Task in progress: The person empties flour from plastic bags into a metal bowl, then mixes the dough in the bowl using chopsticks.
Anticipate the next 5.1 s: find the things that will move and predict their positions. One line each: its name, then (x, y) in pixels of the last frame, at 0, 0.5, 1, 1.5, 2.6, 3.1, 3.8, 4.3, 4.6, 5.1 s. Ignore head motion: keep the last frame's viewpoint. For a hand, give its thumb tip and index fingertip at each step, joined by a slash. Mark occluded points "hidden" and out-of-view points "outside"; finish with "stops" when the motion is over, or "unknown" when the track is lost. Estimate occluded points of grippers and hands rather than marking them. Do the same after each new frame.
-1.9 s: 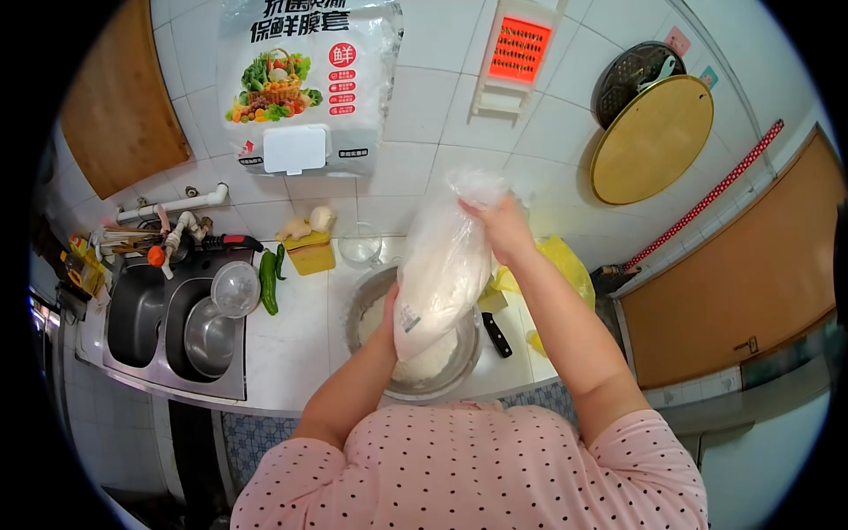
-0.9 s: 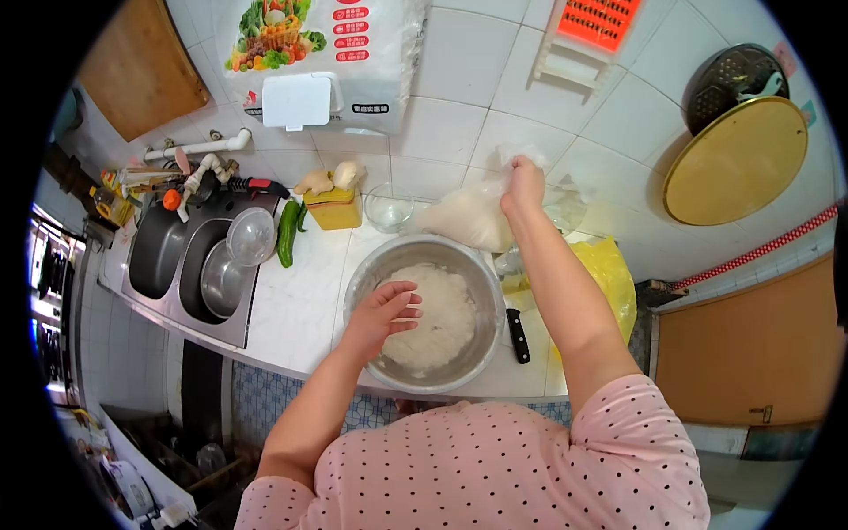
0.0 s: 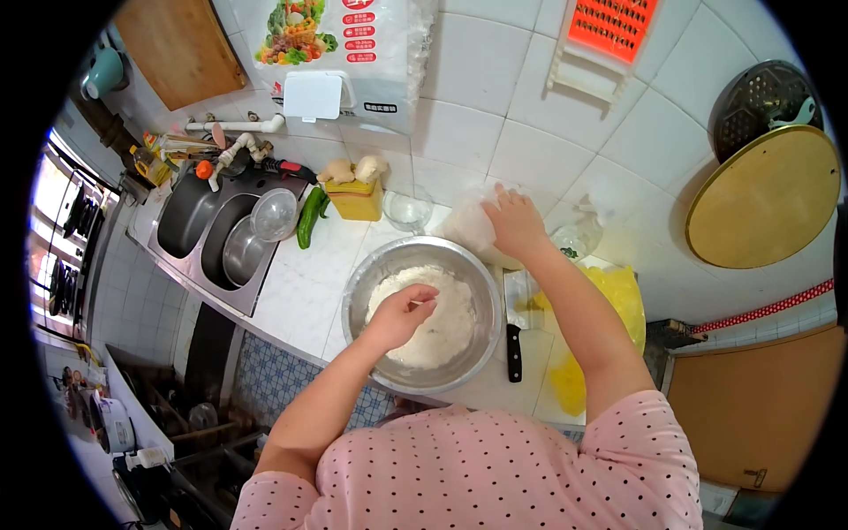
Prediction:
clear plastic flour bag: (474, 225) (494, 225) stops
pair of wooden chopsticks: hidden hidden hidden hidden (258, 280) (353, 304) (370, 338) (361, 319) (363, 357) (360, 314)
left hand: (433, 305)/(436, 294) (409, 294)/(413, 284) (321, 281)/(327, 274) (169, 175)/(173, 171) (233, 290)/(236, 277) (339, 296)/(349, 302) (373, 343)/(379, 339) (362, 326)/(372, 320) (370, 357)/(381, 353) (363, 318)/(372, 315)
right hand: (500, 221)/(490, 206) (440, 404)/(437, 399) (326, 385)/(331, 383) (176, 266)/(182, 251) (260, 277)/(273, 276) (407, 341)/(410, 333) (492, 331)/(499, 320) (482, 341)/(490, 328) stops

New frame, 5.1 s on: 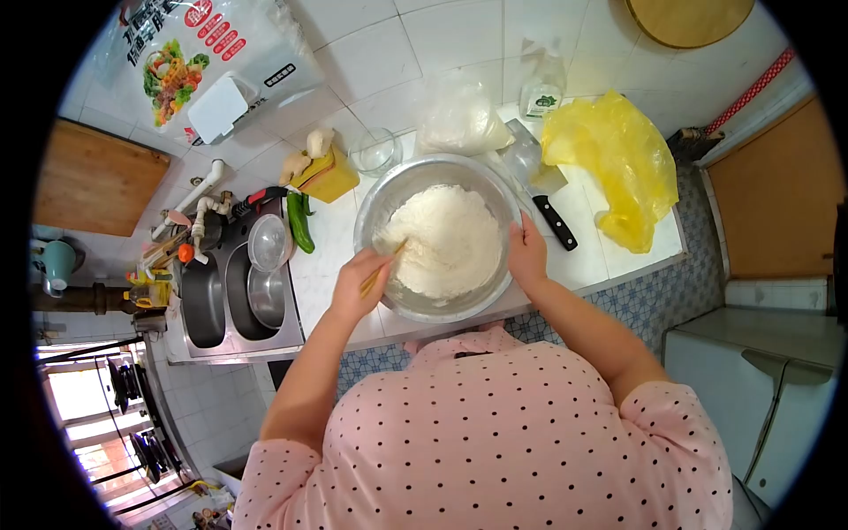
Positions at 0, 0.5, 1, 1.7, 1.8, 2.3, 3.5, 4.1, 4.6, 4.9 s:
pair of wooden chopsticks: (383, 266) (423, 270) (424, 205) (391, 281) (432, 300) (421, 262) (403, 264) (447, 280) (453, 236) (375, 209)
left hand: (387, 268)/(394, 260) (426, 277)/(431, 271) (428, 213)/(430, 206) (402, 288)/(407, 281) (433, 305)/(437, 297) (425, 269)/(427, 264) (406, 272)/(407, 266) (443, 294)/(445, 288) (457, 240)/(457, 238) (380, 212)/(379, 209)

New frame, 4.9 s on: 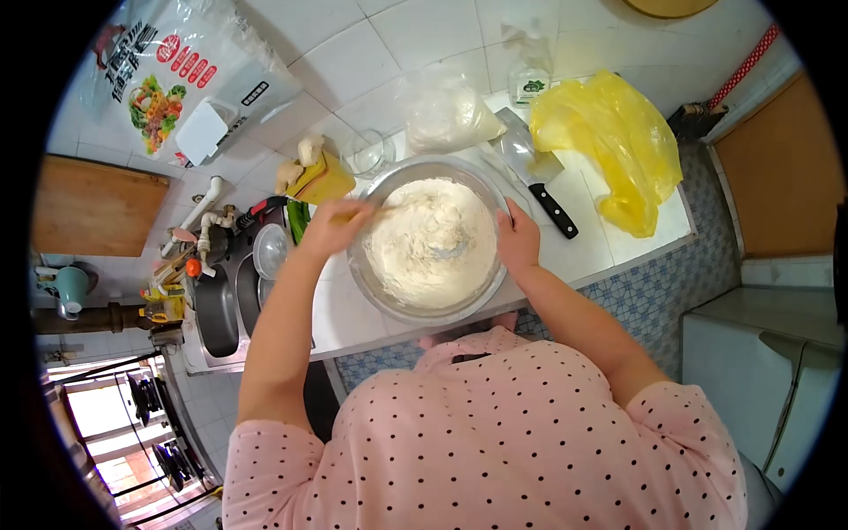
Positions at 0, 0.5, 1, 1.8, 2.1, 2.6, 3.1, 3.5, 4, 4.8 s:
large metal mixing bowl: (429, 240) (429, 241) (428, 242) (360, 289) (330, 305) stops
pair of wooden chopsticks: (364, 212) (422, 254) (417, 248) (355, 338) (301, 306) (284, 327) (293, 311) (254, 303) (300, 311) (241, 274)
left hand: (369, 214)/(369, 212) (421, 264)/(426, 255) (417, 258)/(421, 252) (357, 345)/(358, 337) (303, 305)/(304, 302) (288, 325)/(288, 320) (297, 314)/(300, 308) (254, 299)/(260, 303) (302, 317)/(303, 312) (238, 268)/(240, 279)
right hand: (500, 212)/(505, 199) (500, 212)/(506, 200) (499, 214)/(504, 203) (414, 253)/(421, 237) (379, 273)/(387, 258) (374, 274)/(384, 255) stops

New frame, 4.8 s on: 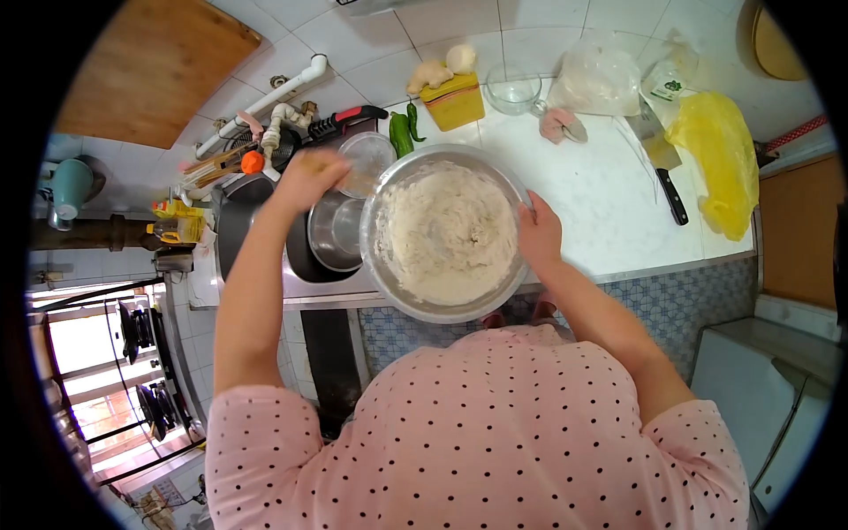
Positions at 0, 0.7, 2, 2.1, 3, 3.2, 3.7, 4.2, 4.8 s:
large metal mixing bowl: (447, 233) (443, 234) (441, 227) (443, 226) (445, 220) (446, 220) (452, 214) stops
pair of wooden chopsticks: (347, 174) (355, 181) (470, 277) (446, 226) (449, 235) (410, 271) (417, 272) (377, 183) (385, 235)
left hand: (348, 164)/(341, 181) (355, 169)/(355, 187) (477, 285)/(480, 279) (451, 237)/(453, 233) (455, 240)/(455, 236) (417, 281)/(420, 273) (423, 278)/(423, 272) (380, 178)/(381, 176) (388, 243)/(391, 237)
right hand: (522, 206)/(528, 194) (519, 207)/(523, 192) (517, 205)/(520, 191) (519, 204)/(523, 189) (522, 199)/(530, 184) (525, 198)/(532, 184) stops

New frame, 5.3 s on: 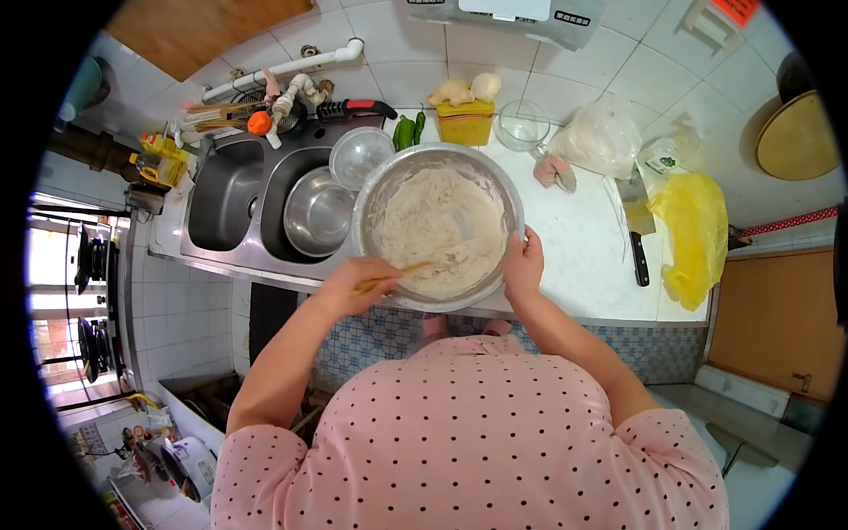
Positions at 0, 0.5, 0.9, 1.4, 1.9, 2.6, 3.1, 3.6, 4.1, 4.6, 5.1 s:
pair of wooden chopsticks: (394, 276) (369, 197) (388, 272) (407, 248) (436, 239) (381, 271) (387, 243) (441, 249) (360, 251) (430, 213) (366, 271)
left hand: (395, 281)/(397, 277) (381, 189)/(375, 196) (378, 254)/(385, 259) (410, 238)/(409, 235) (447, 230)/(447, 221) (378, 269)/(381, 271) (391, 248)/(392, 241) (441, 257)/(450, 252) (363, 247)/(365, 250) (428, 217)/(438, 212) (373, 264)/(377, 269)

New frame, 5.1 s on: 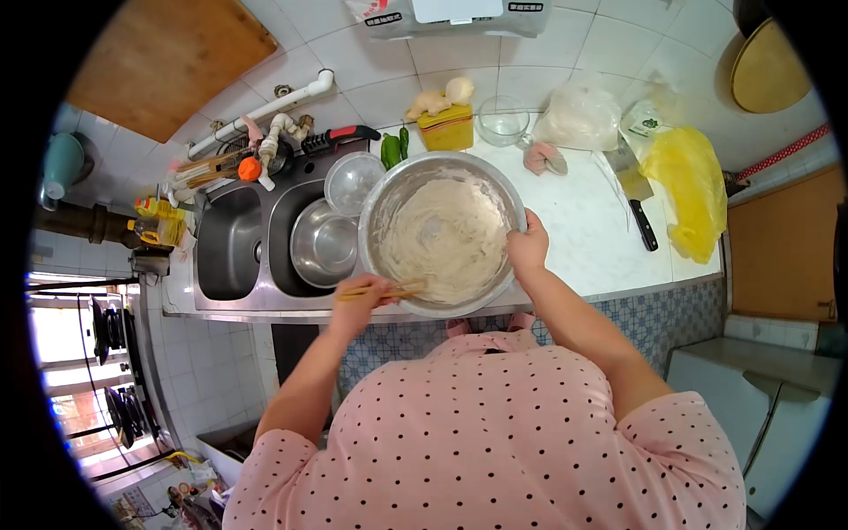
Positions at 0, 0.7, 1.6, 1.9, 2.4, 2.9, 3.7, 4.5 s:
large metal mixing bowl: (443, 235) (444, 237) (441, 241) (442, 240) (435, 258) (438, 249) stops
pair of wooden chopsticks: (382, 290) (367, 239) (452, 266) (443, 229) (476, 193) (387, 303) (426, 170) (455, 277)
left hand: (387, 282)/(391, 287) (371, 235)/(371, 243) (451, 284)/(457, 285) (424, 242)/(432, 236) (467, 180)/(451, 174) (367, 315)/(374, 310) (421, 174)/(402, 167) (435, 288)/(445, 281)
right hand: (513, 232)/(516, 208) (515, 234)/(517, 206) (512, 234)/(512, 204) (511, 229)/(516, 203) (501, 227)/(499, 197) (506, 229)/(506, 201) (505, 221)/(503, 193) (502, 219)/(505, 195)

